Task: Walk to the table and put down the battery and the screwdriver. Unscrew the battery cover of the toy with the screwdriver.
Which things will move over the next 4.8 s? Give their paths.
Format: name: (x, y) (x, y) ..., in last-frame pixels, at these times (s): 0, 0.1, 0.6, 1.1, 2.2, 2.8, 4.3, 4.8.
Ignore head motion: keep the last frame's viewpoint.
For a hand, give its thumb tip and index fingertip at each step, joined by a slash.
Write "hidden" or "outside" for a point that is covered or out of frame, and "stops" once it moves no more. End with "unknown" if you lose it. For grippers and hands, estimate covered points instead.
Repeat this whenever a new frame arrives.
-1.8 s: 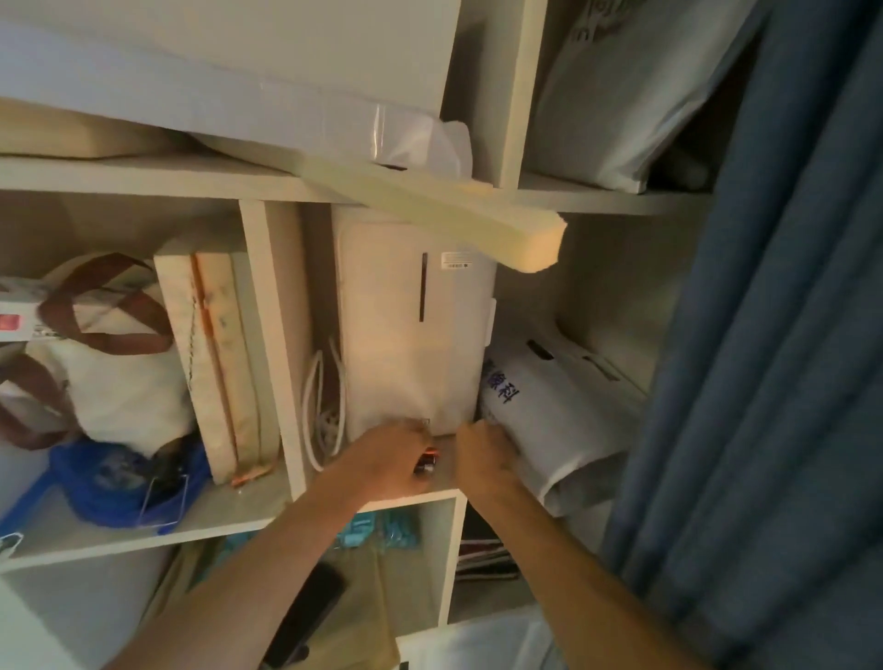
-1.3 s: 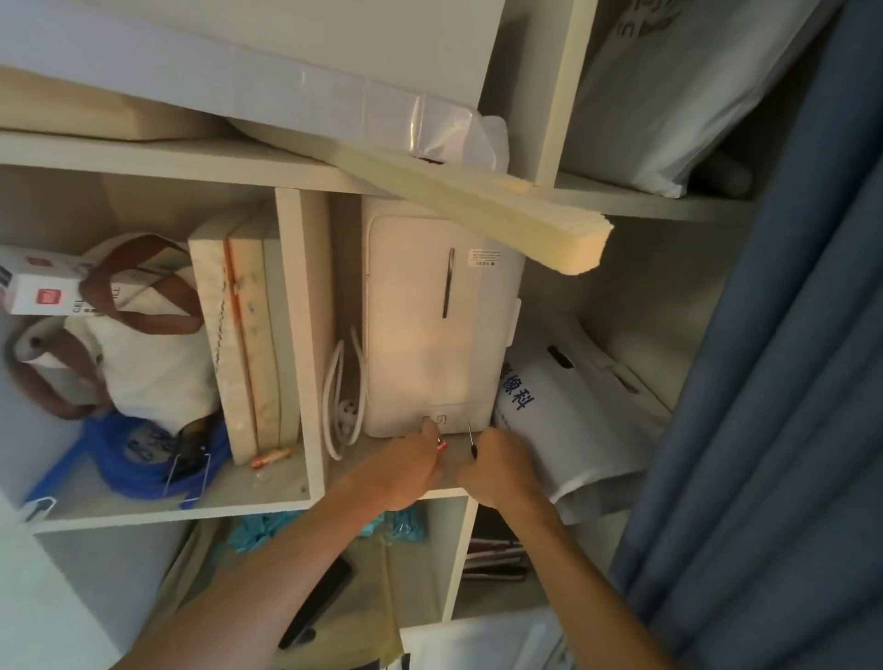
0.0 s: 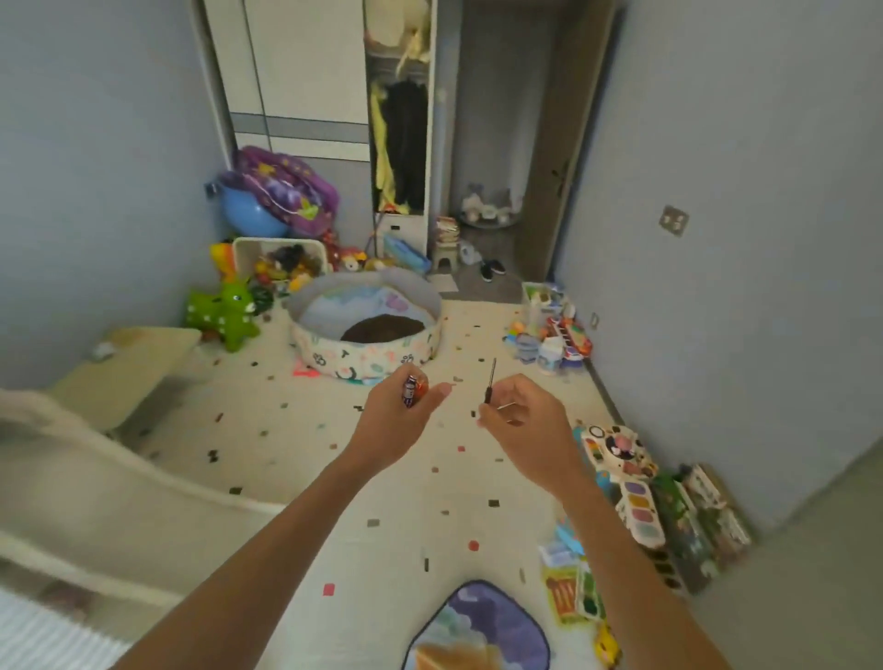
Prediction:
small black-handled screwdriver: (490, 387) (452, 347) (354, 226) (257, 186) (100, 236) (123, 331) (133, 325) (139, 324)
white animal-shaped toy: (102, 351) (102, 351) (102, 351) (102, 351) (102, 351) (102, 351) (109, 344) (123, 337)
white battery cover: hidden hidden hidden hidden hidden (103, 339) (109, 342) (124, 335)
left hand: (447, 380)/(423, 399) (417, 349)/(401, 366) (314, 245)/(316, 241) (222, 198)/(224, 197) (79, 246)/(79, 248) (138, 355)/(135, 358) (122, 345)/(95, 336) (135, 338)/(114, 329)
right hand: (484, 406)/(488, 401) (448, 367)/(453, 363) (356, 244)/(356, 239) (260, 198)/(260, 197) (110, 244)/(108, 241) (129, 336)/(127, 334) (138, 326)/(134, 326) (143, 324)/(140, 324)

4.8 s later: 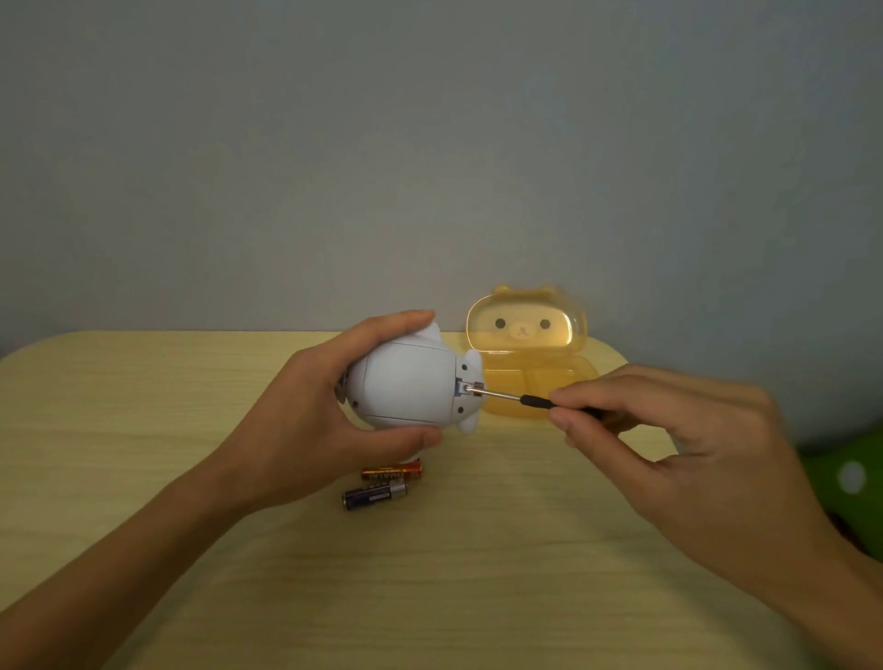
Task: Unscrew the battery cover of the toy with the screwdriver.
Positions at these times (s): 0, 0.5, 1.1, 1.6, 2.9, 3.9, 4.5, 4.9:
small black-handled screwdriver: (531, 401) (530, 409) (572, 433) (587, 432) (589, 475) hidden hidden hidden
white animal-shaped toy: (413, 384) (420, 404) (445, 432) (458, 452) (432, 453) (503, 495) (498, 555) (492, 549)
white battery cover: (411, 383) (423, 406) (449, 433) (465, 453) (426, 453) (491, 493) (475, 548) (301, 394)
left hand: (435, 448)/(435, 316) (454, 475)/(446, 329) (477, 507)/(473, 355) (495, 534)/(490, 374) (466, 527)/(441, 399) (534, 560)/(534, 439) (521, 597)/(540, 522) (335, 421)/(343, 377)
right hand: (566, 414)/(555, 399) (547, 394)/(584, 420) (588, 419)/(626, 448) (641, 413)/(612, 416) (611, 477)/(593, 479) (544, 560)/(514, 433) (527, 585)/(497, 479) (540, 594)/(508, 473)

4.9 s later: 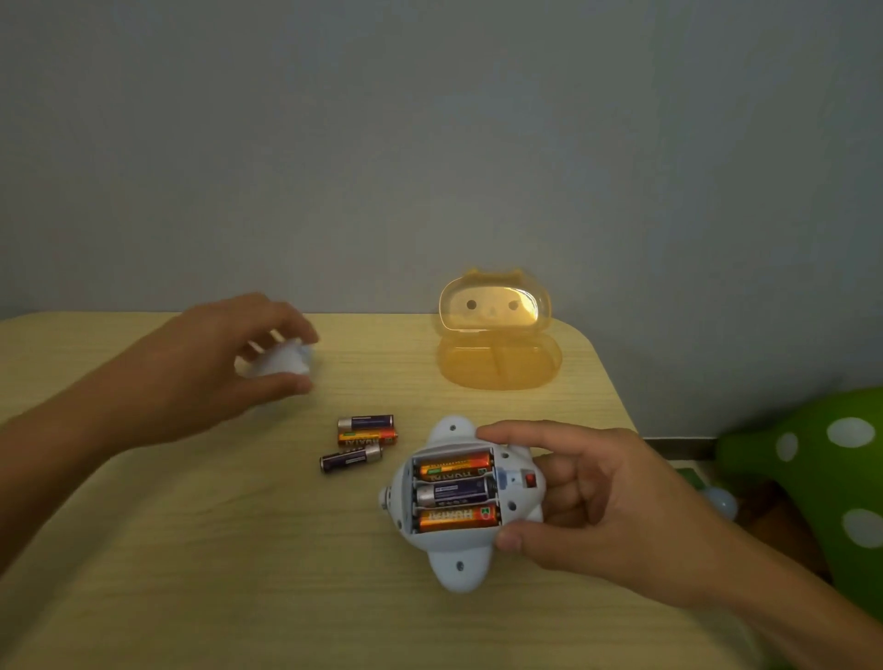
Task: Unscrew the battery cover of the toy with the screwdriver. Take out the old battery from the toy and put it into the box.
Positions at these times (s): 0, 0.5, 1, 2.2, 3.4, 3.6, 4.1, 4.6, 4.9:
white animal-shaped toy: (459, 497) (457, 512) (461, 531) (514, 514) (510, 502) (509, 496) (500, 500) (488, 512) (483, 512)
white battery cover: (280, 362) (254, 398) stops
orange AA battery: (455, 466) (451, 473) (432, 491) (474, 355) stops
orange AA battery: (458, 518) (451, 528) (451, 549) (541, 523) (482, 358) (481, 364) (473, 366) stops
dark blue AA battery: (457, 492) (460, 499) (473, 512) (495, 501) (509, 496) (510, 489) (508, 482) (496, 488) (493, 486)
left hand: (313, 389)/(321, 348) (447, 496)/(465, 459) (468, 498)/(466, 482) (528, 518)/(538, 499) (491, 351)/(494, 337) (489, 359)/(498, 348) (512, 493)/(524, 471) (519, 504)/(508, 484) (512, 506)/(501, 483)
right hand: (501, 534)/(474, 429) (500, 546)/(468, 437) (499, 558)/(464, 452) (551, 540)/(519, 440) (559, 534)/(527, 437) (558, 526)/(527, 431) (535, 518)/(507, 427) (522, 523)/(496, 438) (521, 526)/(493, 440)

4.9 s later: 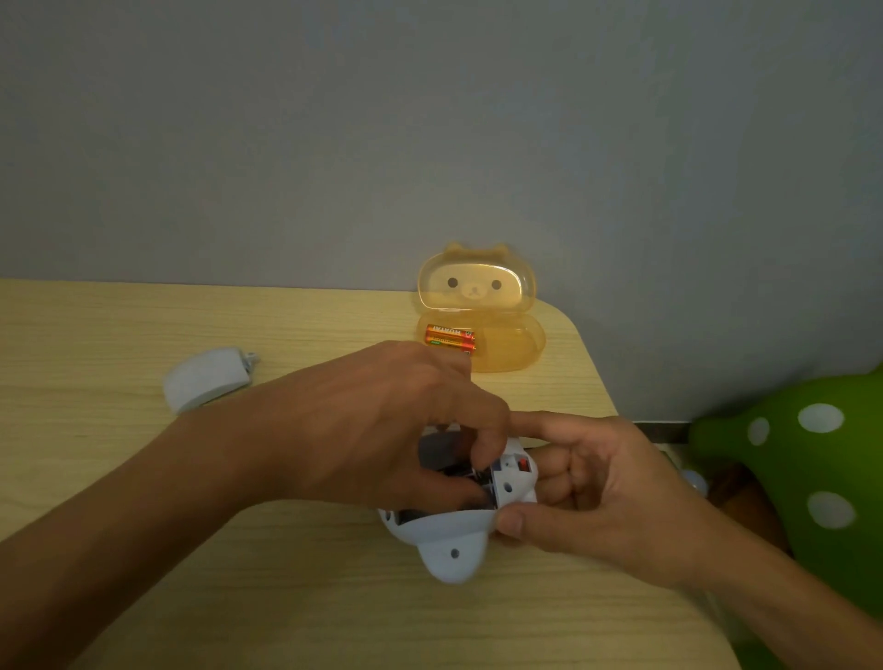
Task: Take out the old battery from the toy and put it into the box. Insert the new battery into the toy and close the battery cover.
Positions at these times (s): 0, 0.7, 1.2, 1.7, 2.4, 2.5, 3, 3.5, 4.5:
white animal-shaped toy: (458, 501) (490, 493) (484, 505) (450, 496) (449, 493) (450, 494) (456, 497) (454, 487) (462, 489)
dark blue AA battery: (356, 405) (356, 405) (356, 405) (332, 403) (414, 449) (431, 443) (453, 463) (443, 465) (456, 463)
orange AA battery: (342, 420) (342, 420) (342, 420) (342, 420) hidden hidden hidden (338, 415) (441, 471)
dark blue AA battery: (469, 475) (512, 317) (506, 331) stops
left hand: (489, 495)/(478, 471) (532, 307)/(528, 298) (459, 327)/(472, 321) (333, 392)/(350, 383) (426, 457)/(450, 412) (445, 456)/(463, 424) (457, 469)/(461, 467) (347, 404)/(359, 396) (432, 486)/(433, 466)
right hand: (497, 517)/(470, 425) (532, 528)/(509, 430) (531, 541)/(503, 443) (496, 536)/(464, 435) (497, 527)/(471, 430) stops

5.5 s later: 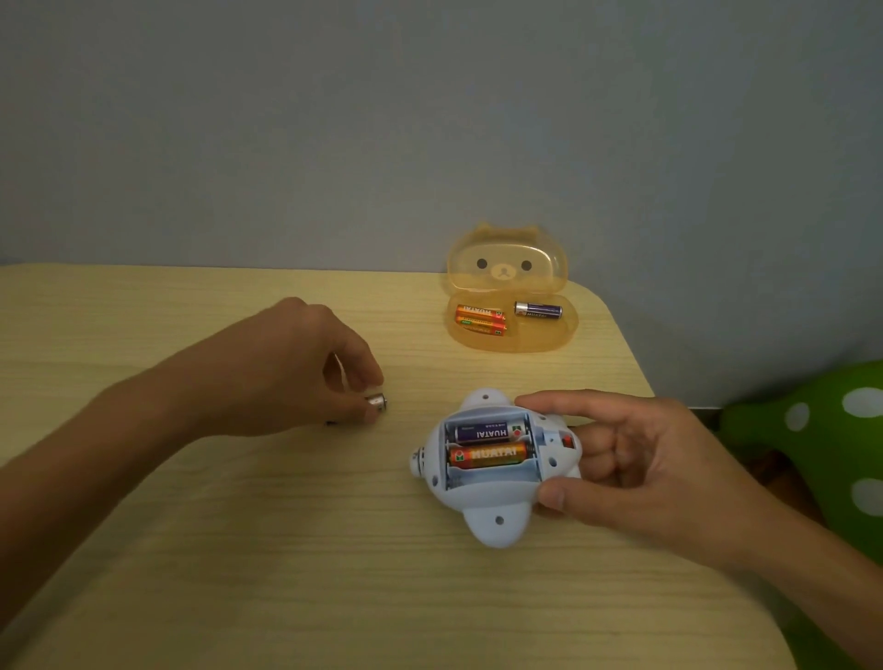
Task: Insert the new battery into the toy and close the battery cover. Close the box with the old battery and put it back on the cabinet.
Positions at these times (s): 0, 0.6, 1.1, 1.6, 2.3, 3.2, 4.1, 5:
white animal-shaped toy: (495, 459) (507, 471) (516, 470) (494, 461) (493, 474) (488, 465) (479, 467) hidden
white battery cover: (249, 353) (249, 353) (249, 353) (254, 345) (505, 424) (474, 440) (472, 455) hidden
dark blue AA battery: (490, 432) (504, 432) (517, 431) (489, 433) hidden hidden hidden hidden
orange AA battery: (488, 455) (505, 454) (518, 453) (487, 453) hidden hidden hidden hidden
dark blue AA battery: (362, 407) (518, 467) (504, 479) (491, 475) hidden hidden hidden hidden
left hand: (382, 409)/(383, 393) (510, 465)/(535, 449) (450, 461)/(520, 484) (297, 374)/(294, 305) (506, 484)/(524, 377) (477, 518)/(490, 408) (457, 525)/(485, 409) (474, 262)/(476, 210)
right hand: (541, 498)/(512, 402) (543, 496)/(515, 399) (547, 502)/(519, 400) (542, 501)/(513, 404) (528, 493)/(501, 407) (532, 423)/(492, 407) (548, 453)/(511, 407) (571, 259)/(576, 251)

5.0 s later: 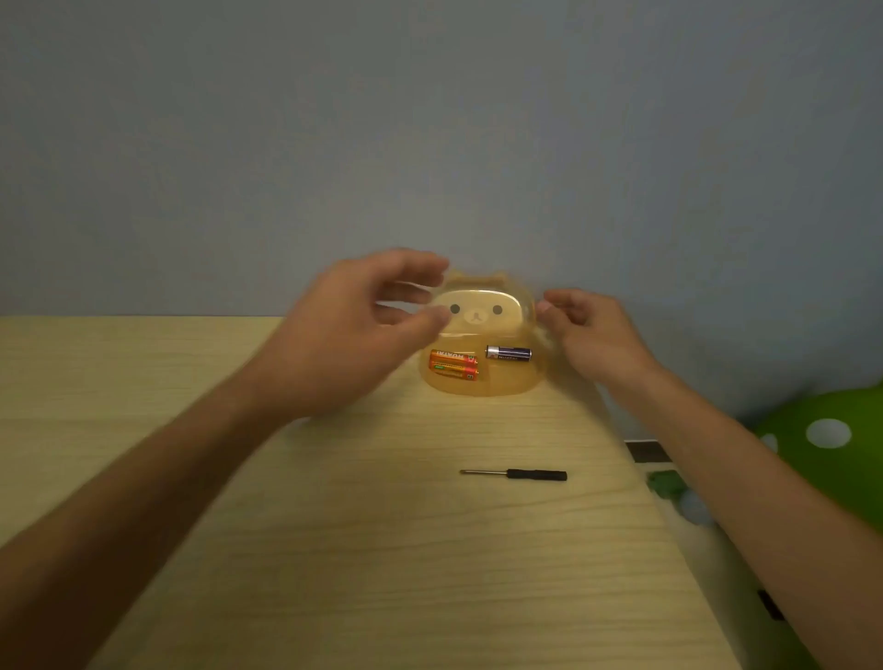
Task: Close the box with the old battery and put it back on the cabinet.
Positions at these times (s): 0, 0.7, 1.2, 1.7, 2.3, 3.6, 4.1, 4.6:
translucent yellow bear box: (481, 336) (491, 354) (490, 369) (486, 370) (488, 369) hidden hidden hidden
left hand: (441, 314)/(442, 264) (455, 292)/(440, 312) (487, 383)/(467, 321) (485, 386)/(466, 321) (484, 394)/(459, 321) unknown
right hand: (539, 303)/(545, 295) (544, 331)/(538, 314) (528, 374)/(521, 326) (518, 436)/(523, 392) (513, 462)/(513, 467) unknown

